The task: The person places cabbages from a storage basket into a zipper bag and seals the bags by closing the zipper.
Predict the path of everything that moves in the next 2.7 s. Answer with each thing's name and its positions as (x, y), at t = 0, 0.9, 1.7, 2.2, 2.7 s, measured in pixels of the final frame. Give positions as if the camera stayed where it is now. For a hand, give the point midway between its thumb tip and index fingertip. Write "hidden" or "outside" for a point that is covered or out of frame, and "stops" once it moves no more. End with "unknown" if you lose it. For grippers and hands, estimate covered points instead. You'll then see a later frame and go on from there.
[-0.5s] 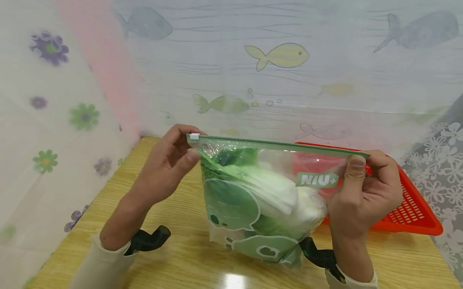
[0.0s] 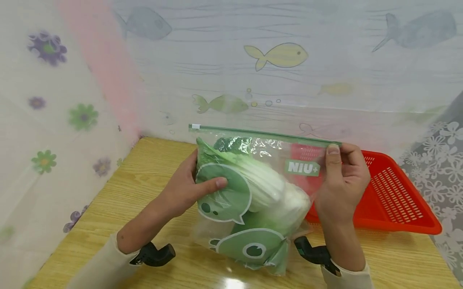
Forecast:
clear zipper bag of cabbages with green monster print: (255, 197) (188, 185) (176, 185) (177, 184) hidden
left hand: (221, 166) (167, 155) (155, 160) (155, 156) unknown
right hand: (325, 144) (221, 171) (217, 164) (207, 167) unknown

